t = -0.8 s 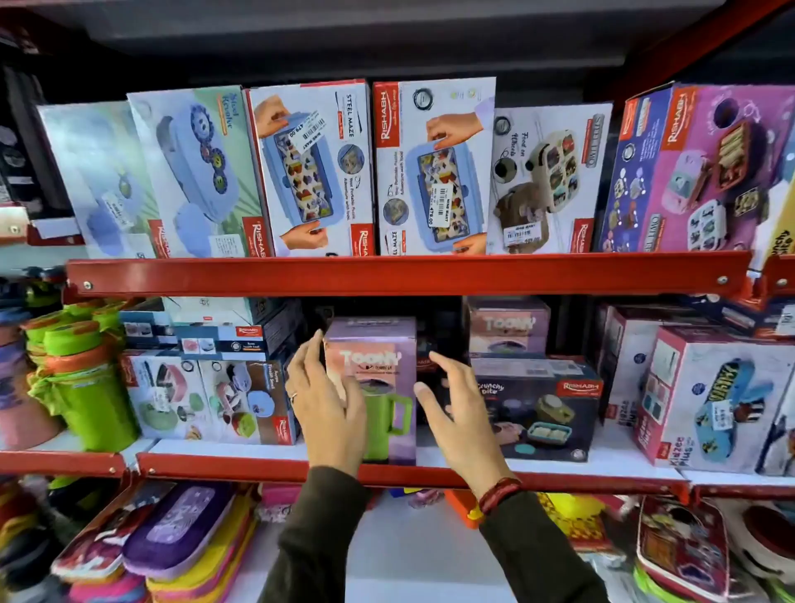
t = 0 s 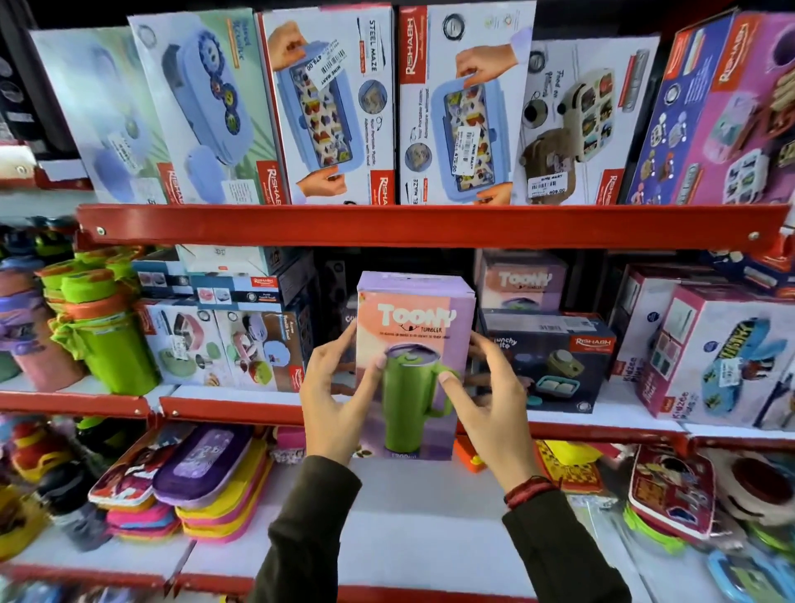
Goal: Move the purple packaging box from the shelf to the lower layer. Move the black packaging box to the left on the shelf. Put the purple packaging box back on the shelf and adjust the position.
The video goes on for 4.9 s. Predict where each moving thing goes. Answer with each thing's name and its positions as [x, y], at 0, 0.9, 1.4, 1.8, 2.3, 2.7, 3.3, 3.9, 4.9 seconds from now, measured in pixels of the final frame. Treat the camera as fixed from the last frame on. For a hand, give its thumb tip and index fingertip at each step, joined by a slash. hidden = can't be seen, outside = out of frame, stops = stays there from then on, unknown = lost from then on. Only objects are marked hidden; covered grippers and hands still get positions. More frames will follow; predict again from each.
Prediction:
purple Toony tumbler box: [412, 367] [456, 514] [455, 519] [455, 519] [455, 519] [455, 519] [455, 519] [455, 519] [465, 519]
black Crunchy Bite lunchbox carton: [547, 362] [547, 362] [547, 362] [547, 362] [542, 363] [499, 356] [420, 359] [393, 360] [390, 365]
left hand: [376, 357]/[354, 323] [430, 537]/[413, 509] [437, 516]/[409, 488] [495, 385]/[468, 348] [480, 368]/[464, 336] [428, 363]/[412, 330] [363, 386]/[352, 350] [346, 386]/[337, 352] [437, 528]/[422, 486]
right hand: [445, 374]/[465, 331] [500, 546]/[492, 512] [521, 513]/[518, 478] [575, 396]/[618, 365] [597, 388]/[615, 361] [562, 378]/[580, 347] [472, 388]/[488, 360] [440, 390]/[454, 365] [490, 546]/[500, 513]

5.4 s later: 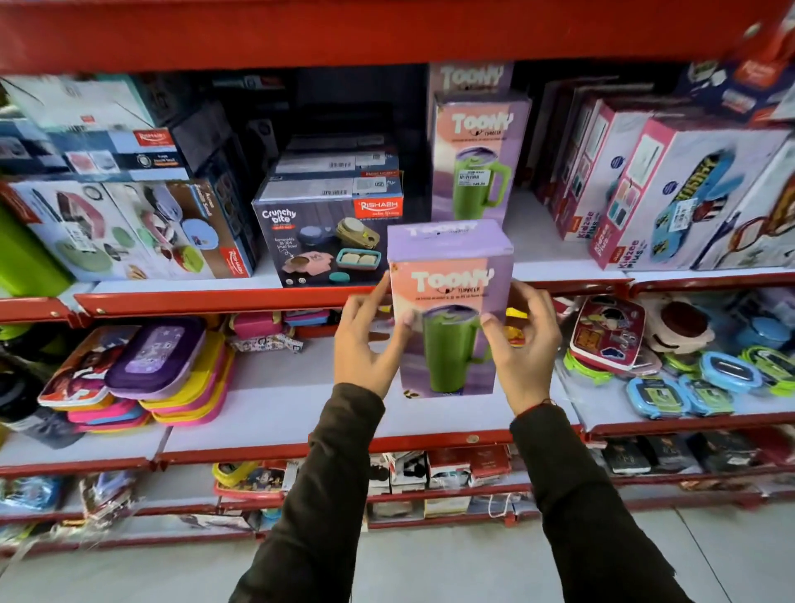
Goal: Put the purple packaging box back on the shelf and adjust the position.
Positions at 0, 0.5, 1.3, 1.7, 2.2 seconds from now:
purple Toony tumbler box: [448, 311] [464, 224] [497, 194] [493, 200] [494, 202]
left hand: [405, 311]/[387, 280] [406, 201]/[388, 161] [451, 198]/[436, 152] [451, 195]/[437, 158] [452, 200]/[438, 162]
right hand: [487, 314]/[503, 282] [516, 206]/[534, 181] [532, 209]/[542, 187] [528, 203]/[540, 185] [533, 202]/[549, 180]

